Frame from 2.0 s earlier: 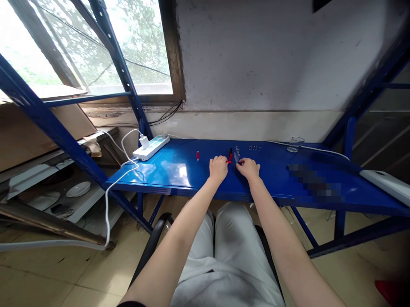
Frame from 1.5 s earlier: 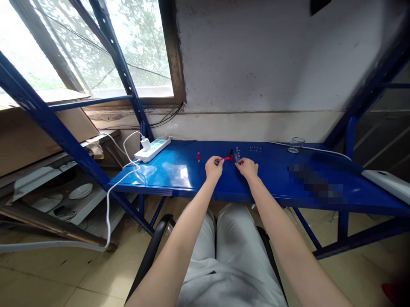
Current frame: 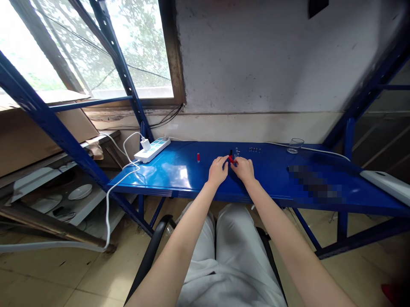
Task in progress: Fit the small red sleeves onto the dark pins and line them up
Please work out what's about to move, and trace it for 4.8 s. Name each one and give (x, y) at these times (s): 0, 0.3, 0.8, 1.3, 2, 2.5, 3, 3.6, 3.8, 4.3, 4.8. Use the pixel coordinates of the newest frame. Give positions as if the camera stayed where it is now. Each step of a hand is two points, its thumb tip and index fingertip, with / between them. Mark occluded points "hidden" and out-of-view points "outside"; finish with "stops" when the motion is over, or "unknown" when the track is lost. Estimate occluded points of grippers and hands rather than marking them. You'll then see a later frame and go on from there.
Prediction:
red sleeve: (229, 159) (230, 161) (230, 161) (207, 155) (203, 158) stops
clear plastic pin: (233, 162) (232, 163) (233, 163) (207, 158) (203, 161) stops
left hand: (227, 163)/(230, 156) (227, 160)/(229, 159) (227, 158)/(228, 159) (204, 151)/(207, 152) (201, 153)/(203, 154) (201, 153)/(204, 154) (201, 153)/(203, 154) (210, 149)/(211, 148) (224, 153)/(226, 150) (230, 161)/(231, 155) (226, 161)/(225, 160)
right hand: (233, 163)/(234, 166) (231, 163)/(233, 167) (230, 163)/(232, 166) (228, 163)/(229, 163) (228, 162)/(229, 165) (228, 162)/(229, 164) (229, 162)/(229, 165) (236, 158)/(236, 163) (242, 159)/(241, 162) (240, 162)/(241, 163) (235, 162)/(238, 162)

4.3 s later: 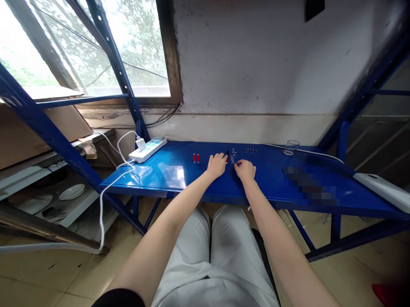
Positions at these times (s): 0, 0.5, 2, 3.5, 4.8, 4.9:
red sleeve: (226, 161) (225, 162) (222, 160) (223, 161) (203, 158) (203, 159)
clear plastic pin: (233, 159) (233, 160) (228, 161) (226, 163) (203, 162) (203, 162)
left hand: (226, 162)/(228, 156) (222, 163)/(221, 162) (217, 161)/(217, 160) (220, 161)/(222, 160) (205, 154)/(204, 155) (203, 155)/(203, 156)
right hand: (236, 164)/(237, 165) (232, 163)/(234, 164) (228, 164)/(229, 165) (225, 163)/(225, 161) stops

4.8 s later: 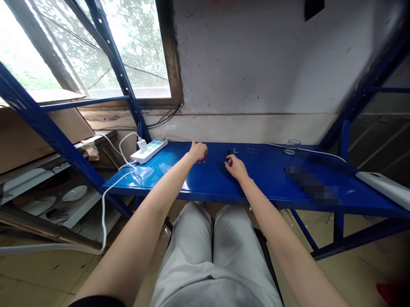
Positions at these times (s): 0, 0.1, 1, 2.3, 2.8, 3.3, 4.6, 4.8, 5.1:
black sleeve: (229, 153) (229, 153) (229, 153) (229, 153) (227, 157) (219, 162) (216, 160) (218, 159) (222, 159)
clear plastic pin: hidden hidden hidden (233, 157) (233, 158) (232, 157) (224, 159) stops
left hand: (206, 154)/(205, 156) (204, 155)/(205, 156) (199, 156)/(205, 156) (228, 162)/(231, 153) (224, 158)/(226, 156) (218, 163)/(217, 162) (212, 160)/(212, 159) (215, 161)/(215, 157) (220, 165)/(220, 155)
right hand: (226, 162)/(226, 159) (226, 162)/(226, 159) (227, 161)/(226, 159) (237, 162)/(237, 160) (232, 164)/(230, 161) (231, 163)/(229, 160) (229, 156)/(230, 160) stops

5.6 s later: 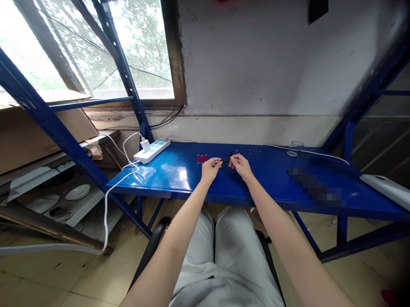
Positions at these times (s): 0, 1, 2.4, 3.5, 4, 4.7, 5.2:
black sleeve: (225, 161) (227, 164) (210, 158) stops
clear plastic pin: (229, 161) hidden (210, 163) stops
left hand: (222, 162)/(222, 160) (226, 164)/(225, 162) (210, 155)/(210, 155) (211, 155)/(210, 155) (213, 152)/(212, 153) (229, 159)/(233, 148) (227, 157)/(230, 156)
right hand: (231, 157)/(231, 160) (231, 167)/(229, 158) (231, 166)/(228, 159) (234, 164)/(231, 162) stops

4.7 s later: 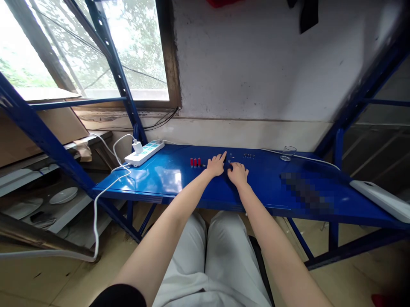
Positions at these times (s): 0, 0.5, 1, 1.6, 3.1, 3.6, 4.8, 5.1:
black sleeve: (225, 159) (223, 160) (214, 166) (211, 165) (221, 166) (214, 158) (208, 161) (208, 161)
clear plastic pin: (229, 161) (229, 161) (228, 162) (227, 154) (224, 166) (214, 162) (208, 165) (208, 165)
left hand: (223, 163)/(226, 152) (221, 161)/(224, 160) (215, 166)/(215, 165) (213, 166)/(212, 166) (219, 168)/(217, 167) (214, 157)/(216, 155) (208, 161)/(209, 160) (208, 162)/(209, 160)
right hand: (230, 169)/(229, 164) (228, 168)/(228, 164) (224, 166)/(227, 162) stops

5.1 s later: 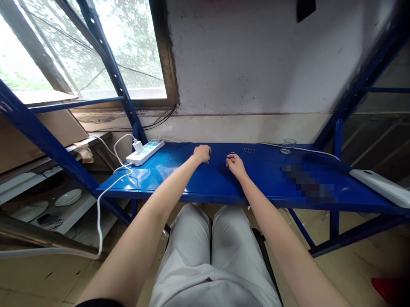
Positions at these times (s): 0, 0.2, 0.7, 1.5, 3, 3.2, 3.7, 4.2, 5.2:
clear plastic pin: (204, 162) (204, 162) (204, 162) (204, 162) (211, 162) (215, 160) (216, 164) (217, 161) (219, 155)
left hand: (209, 158)/(210, 156) (212, 152)/(212, 149) (197, 158)/(200, 164) (197, 158)/(200, 165) (207, 162)/(206, 162) (209, 163)/(207, 162) (212, 164)/(211, 165) (210, 161)/(208, 169) (208, 161)/(207, 164)
right hand: (227, 159)/(227, 158) (226, 159)/(227, 158) (229, 156)/(227, 160) (219, 160)/(220, 157) (213, 163)/(212, 165) (220, 159)/(218, 157) (218, 160)/(217, 167) (217, 159)/(216, 167) (225, 155)/(224, 162)

